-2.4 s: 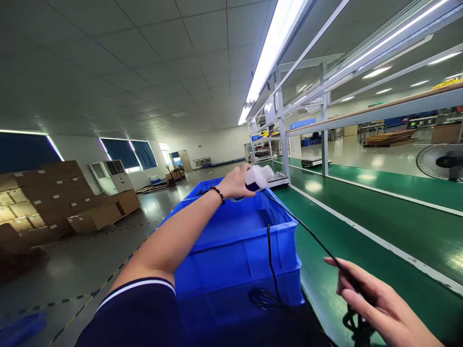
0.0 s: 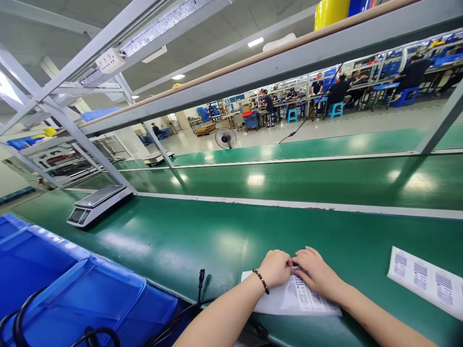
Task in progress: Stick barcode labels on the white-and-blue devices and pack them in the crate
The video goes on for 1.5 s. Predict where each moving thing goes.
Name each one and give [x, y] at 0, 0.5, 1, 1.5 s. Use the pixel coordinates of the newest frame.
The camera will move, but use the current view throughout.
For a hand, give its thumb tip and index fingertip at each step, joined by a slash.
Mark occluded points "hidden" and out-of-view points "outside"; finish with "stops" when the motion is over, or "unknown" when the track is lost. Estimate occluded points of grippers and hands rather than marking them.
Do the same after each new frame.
white backing sheet with a few barcode labels: [291, 294] [289, 291] [279, 275] [289, 290]
single barcode label: hidden hidden [313, 252] [304, 244]
left hand: [294, 270]/[292, 272] [288, 264]/[291, 270] [276, 258]/[279, 260] [286, 262]/[283, 244]
right hand: [297, 269]/[292, 268] [299, 267]/[295, 271] [328, 248]/[325, 249] [320, 243]/[319, 248]

